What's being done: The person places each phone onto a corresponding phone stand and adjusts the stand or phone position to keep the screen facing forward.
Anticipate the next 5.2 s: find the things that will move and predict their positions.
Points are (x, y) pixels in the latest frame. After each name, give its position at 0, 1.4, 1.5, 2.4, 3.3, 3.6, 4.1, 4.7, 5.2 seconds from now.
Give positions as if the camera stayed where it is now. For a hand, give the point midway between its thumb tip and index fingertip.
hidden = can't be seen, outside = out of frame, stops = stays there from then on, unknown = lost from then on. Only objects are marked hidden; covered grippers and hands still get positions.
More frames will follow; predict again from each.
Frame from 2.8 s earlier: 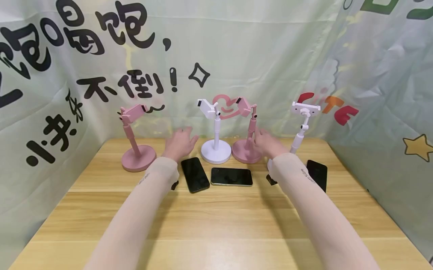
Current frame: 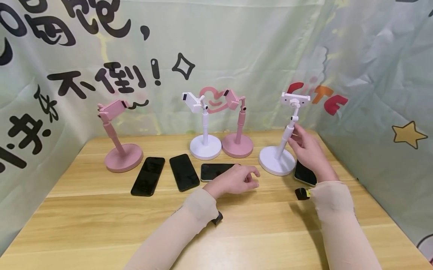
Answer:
white phone stand: (286, 138) (286, 140) (286, 140) (282, 147) (274, 154) (271, 158) (266, 160) (260, 164) (253, 167)
left hand: (263, 181) (258, 182) (258, 182) (251, 169) (246, 161) (244, 161) (243, 160) (238, 155) (232, 152)
right hand: (293, 130) (291, 135) (291, 135) (282, 144) (274, 154) (272, 158) (270, 160) (262, 160) (255, 161)

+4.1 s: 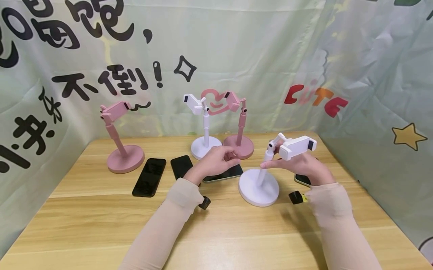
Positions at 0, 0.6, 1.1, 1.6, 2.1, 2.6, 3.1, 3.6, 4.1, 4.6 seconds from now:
white phone stand: (267, 161) (260, 165) (253, 167) (247, 169) (242, 170) (238, 172) (233, 173) stops
left hand: (243, 161) (238, 156) (233, 153) (230, 150) (224, 147) (226, 149) (225, 148) (225, 148) (227, 145) (221, 146)
right hand: (270, 161) (263, 161) (256, 162) (248, 166) (242, 168) (237, 170) (231, 171) (230, 170) (230, 169) (235, 169)

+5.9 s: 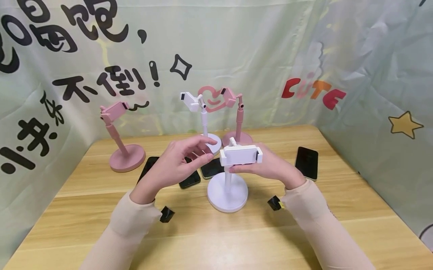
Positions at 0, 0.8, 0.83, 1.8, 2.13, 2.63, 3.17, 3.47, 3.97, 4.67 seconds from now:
black phone with pale green edge: (306, 163) (306, 163) (306, 163) (306, 163) (306, 163) (306, 163) (306, 164) (306, 164) (304, 163) (295, 159)
left hand: (218, 153) (220, 156) (220, 156) (221, 157) (220, 157) (221, 159) (223, 166) stops
right hand: (234, 163) (258, 150) (259, 149) (291, 137) (298, 138) (308, 144) (316, 155) (317, 160) (317, 171) (306, 168)

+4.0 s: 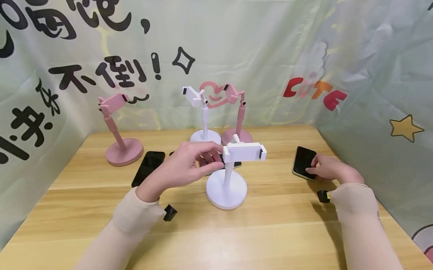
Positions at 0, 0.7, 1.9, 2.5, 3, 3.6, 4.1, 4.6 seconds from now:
black phone with pale green edge: (305, 163) (296, 159) (292, 157) (291, 160) (289, 163) (290, 167) (288, 169) (285, 170)
right hand: (316, 170) (306, 167) (298, 161) (292, 164) (290, 166) (293, 166) (293, 169) (287, 167)

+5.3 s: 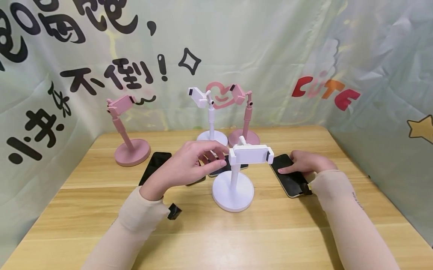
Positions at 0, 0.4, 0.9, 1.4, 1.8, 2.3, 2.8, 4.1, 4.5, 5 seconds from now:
black phone with pale green edge: (290, 175) (290, 175) (289, 163) (289, 150) (290, 137) (290, 127) (293, 121) (315, 102) (318, 95) (303, 101)
left hand: (230, 161) (229, 160) (229, 159) (229, 160) (230, 159) (230, 154) (230, 154) (236, 165) stops
right hand: (289, 171) (288, 166) (289, 153) (292, 138) (293, 125) (297, 115) (302, 107) (326, 90) (333, 86) (318, 92)

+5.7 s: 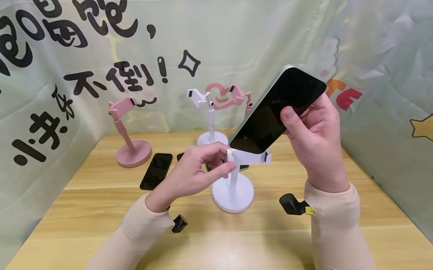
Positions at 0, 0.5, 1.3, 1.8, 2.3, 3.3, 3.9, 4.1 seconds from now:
black phone with pale green edge: (277, 110) (272, 115) (272, 119) (271, 119) (272, 118) (275, 122) (272, 126) (271, 127)
right hand: (289, 97) (283, 102) (282, 105) (280, 106) (281, 103) (284, 114) (277, 120) (276, 122)

